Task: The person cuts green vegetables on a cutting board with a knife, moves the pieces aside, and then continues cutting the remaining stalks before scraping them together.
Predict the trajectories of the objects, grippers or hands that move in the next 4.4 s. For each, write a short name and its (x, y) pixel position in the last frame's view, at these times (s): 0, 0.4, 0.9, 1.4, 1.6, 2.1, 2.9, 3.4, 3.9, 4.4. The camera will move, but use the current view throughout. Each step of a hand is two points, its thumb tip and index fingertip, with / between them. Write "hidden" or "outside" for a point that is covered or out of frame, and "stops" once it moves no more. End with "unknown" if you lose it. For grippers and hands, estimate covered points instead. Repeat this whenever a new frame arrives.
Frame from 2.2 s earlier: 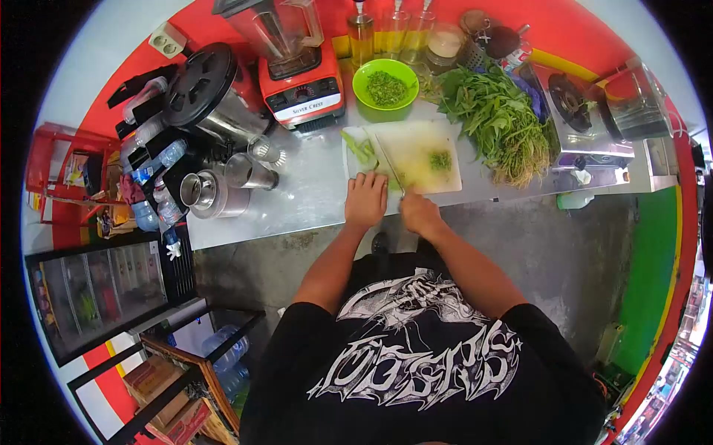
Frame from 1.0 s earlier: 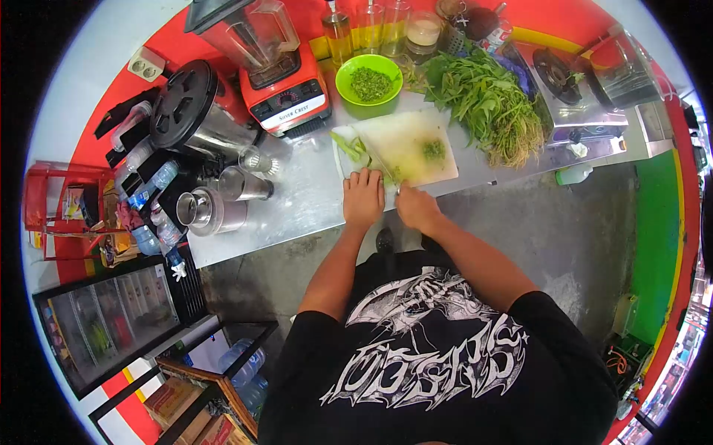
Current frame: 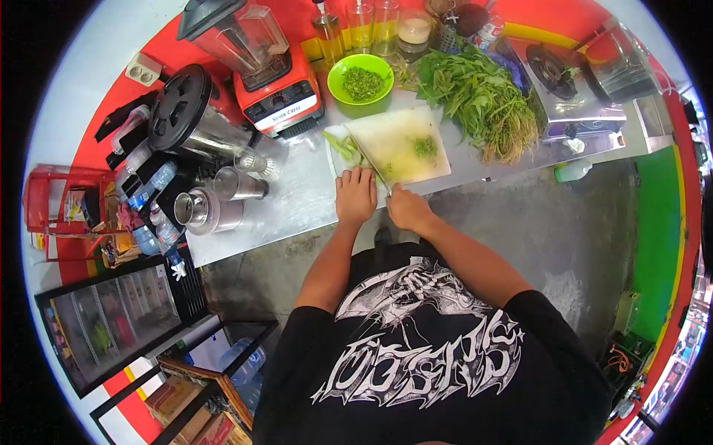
kitchen knife: (377, 172) (401, 163) (408, 156) (395, 167) (387, 174) (402, 172) (396, 168) (394, 165) (390, 162) (388, 158)
right hand: (395, 202)/(397, 192) (407, 186)/(419, 181) (416, 181)/(426, 177) (409, 191)/(417, 184) (404, 195)/(411, 187) (414, 195)/(422, 189) (407, 192)/(417, 186) (405, 190)/(412, 185) (405, 187)/(409, 179) (405, 184)/(406, 176)

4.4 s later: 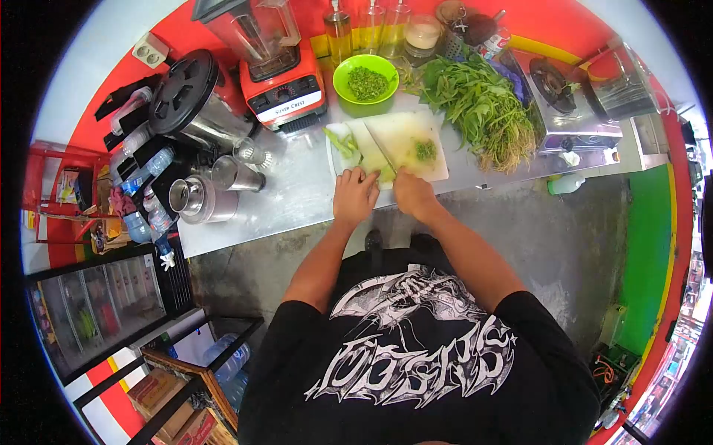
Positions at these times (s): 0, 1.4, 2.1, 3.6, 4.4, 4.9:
kitchen knife: (388, 159) (385, 165) (380, 159) (378, 163) (408, 158) (424, 157)
left hand: (375, 184)/(376, 170) (375, 184)/(377, 171) (375, 184)/(377, 171) (373, 186)/(374, 171) (372, 183)/(369, 168) (348, 170)/(346, 164)
right hand: (403, 185)/(405, 178) (396, 189)/(402, 185) (394, 183)/(399, 177) (386, 190)/(393, 183) (409, 182)/(420, 177) (430, 182)/(440, 177)

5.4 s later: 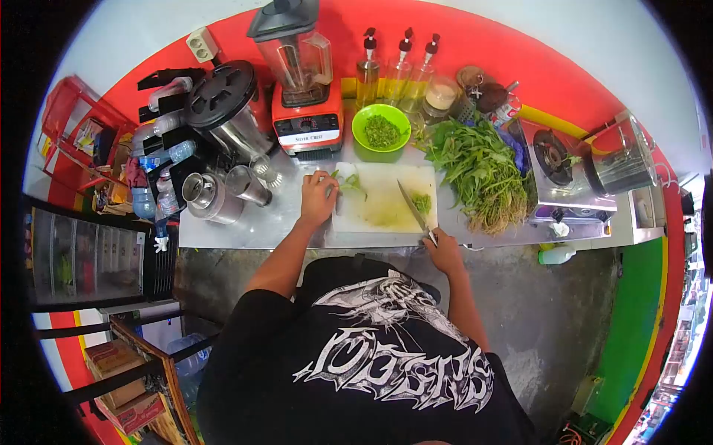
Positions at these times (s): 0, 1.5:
long green stalk bunch: (333, 182) (376, 215)
left hand: (335, 188)/(336, 184) (375, 230)/(386, 214)

